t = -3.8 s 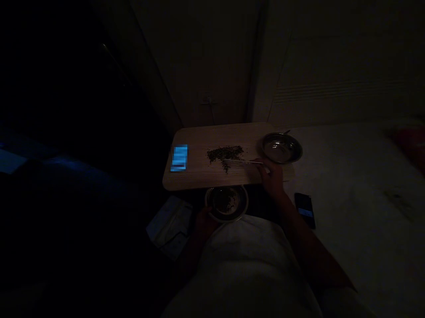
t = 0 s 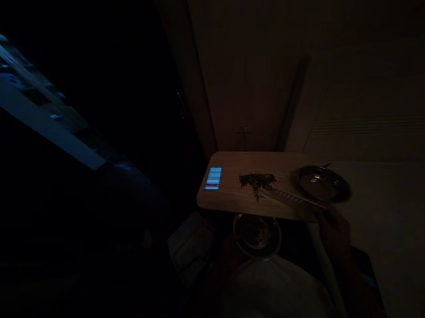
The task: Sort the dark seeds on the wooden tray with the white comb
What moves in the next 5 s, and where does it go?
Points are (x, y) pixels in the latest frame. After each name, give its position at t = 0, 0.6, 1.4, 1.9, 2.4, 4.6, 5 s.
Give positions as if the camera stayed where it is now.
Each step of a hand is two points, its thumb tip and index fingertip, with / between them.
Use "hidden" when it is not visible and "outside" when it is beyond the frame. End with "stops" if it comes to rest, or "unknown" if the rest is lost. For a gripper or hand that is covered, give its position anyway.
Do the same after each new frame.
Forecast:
white comb-like card: (294, 201) (295, 203) (284, 206) (284, 206) (285, 207) (288, 202) (290, 207)
left hand: (242, 235)/(243, 231) (243, 238)/(243, 232) (241, 237)/(244, 228) (242, 233)/(245, 225) (238, 234)/(239, 224) (241, 233)/(245, 226) (240, 233)/(246, 226)
right hand: (313, 207)/(311, 203) (317, 209)/(316, 204) (304, 212)/(294, 205) (302, 218)/(294, 208) (300, 216)/(294, 208) (305, 211)/(303, 206) (307, 214)/(306, 210)

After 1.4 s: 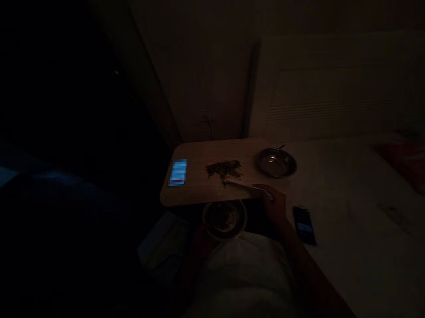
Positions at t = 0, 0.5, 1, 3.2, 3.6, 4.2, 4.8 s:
right hand: (262, 192)/(255, 187) (262, 197)/(255, 189) (260, 196)/(255, 190) (264, 190)/(263, 187) (266, 192)/(265, 189) (265, 193)/(264, 190) (265, 196)/(265, 194)

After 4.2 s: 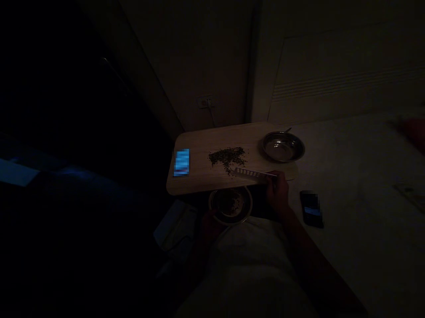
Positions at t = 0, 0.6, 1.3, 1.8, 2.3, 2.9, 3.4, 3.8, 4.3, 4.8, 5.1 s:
white comb-like card: (255, 175) (255, 180) (262, 177) (254, 181) (252, 184) (255, 183) (256, 183) (257, 182) (256, 168) (250, 166) (251, 167)
right hand: (269, 178)/(268, 175) (269, 181)/(269, 179) (277, 180)/(278, 179) (269, 181)/(271, 182) (269, 182)/(271, 182) (271, 180)/(273, 180) (273, 180)/(274, 180) (274, 180)/(276, 178) (271, 172)/(271, 169) (263, 166)/(261, 164) (264, 167)/(262, 165)

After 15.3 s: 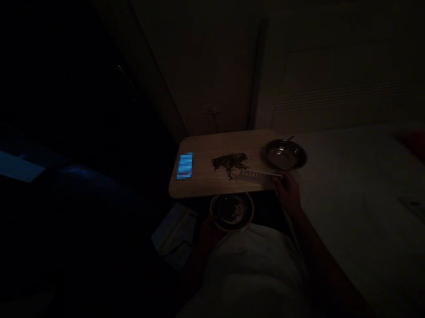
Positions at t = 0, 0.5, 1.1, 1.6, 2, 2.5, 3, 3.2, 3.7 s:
white comb-like card: (259, 177) (257, 179) (257, 177) (257, 176) (257, 178) (256, 178) (257, 177) (250, 184) (258, 168)
right hand: (274, 179)/(274, 177) (272, 180)/(272, 178) (273, 178)/(274, 176) (272, 177)/(273, 174) (271, 179)/(272, 177) (270, 179)/(271, 177) (271, 177)/(273, 174) (265, 180)/(267, 178) (272, 169)/(273, 165)

